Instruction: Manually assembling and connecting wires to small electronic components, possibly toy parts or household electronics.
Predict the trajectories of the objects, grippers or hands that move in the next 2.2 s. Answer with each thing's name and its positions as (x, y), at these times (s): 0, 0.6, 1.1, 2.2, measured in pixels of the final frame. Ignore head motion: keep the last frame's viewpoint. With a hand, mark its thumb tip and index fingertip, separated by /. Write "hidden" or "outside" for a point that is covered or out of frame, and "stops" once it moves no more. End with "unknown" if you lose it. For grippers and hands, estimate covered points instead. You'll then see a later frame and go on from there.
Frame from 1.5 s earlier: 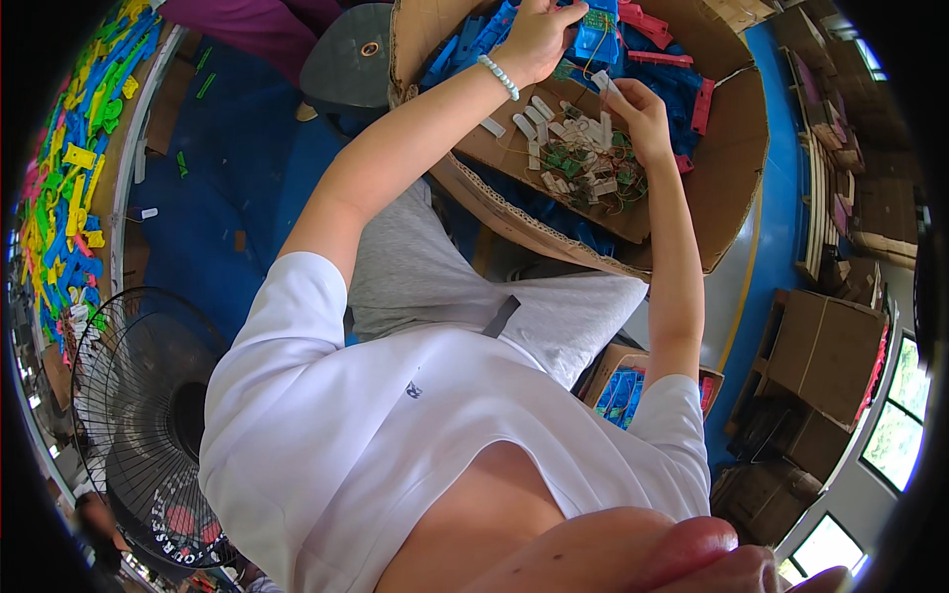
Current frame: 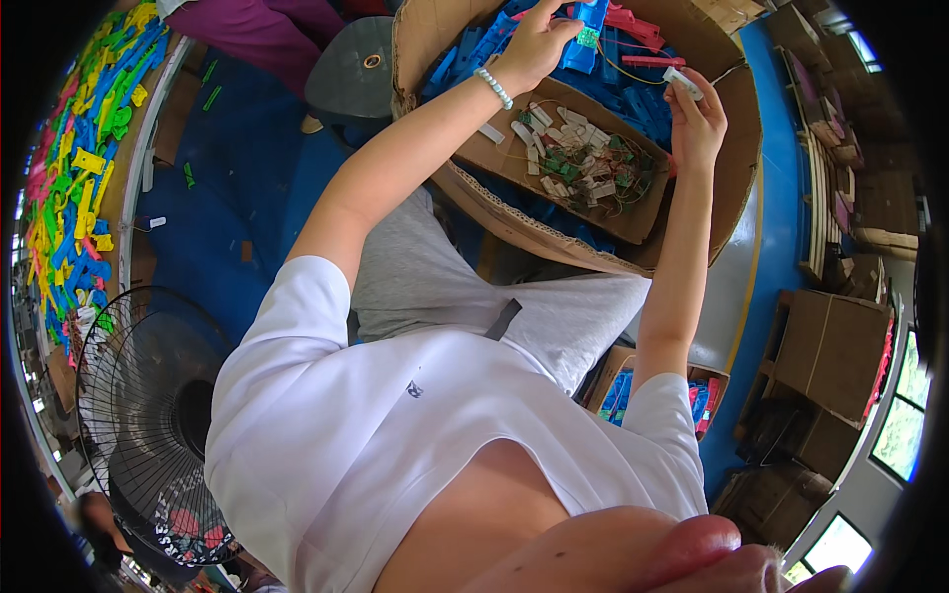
blue plastic toy housing with circuit board: (587, 30) (658, 80) (667, 140) (640, 108)
small white plastic piece with wires: (682, 83) (730, 78) (736, 87) hidden
left hand: (579, 27)/outside (650, 81)/(659, 37) (654, 143)/(678, 98) (619, 104)/(620, 63)
right hand: (677, 86)/(690, 69) (746, 108)/(745, 79) (744, 102)/(754, 81) (664, 97)/(659, 67)

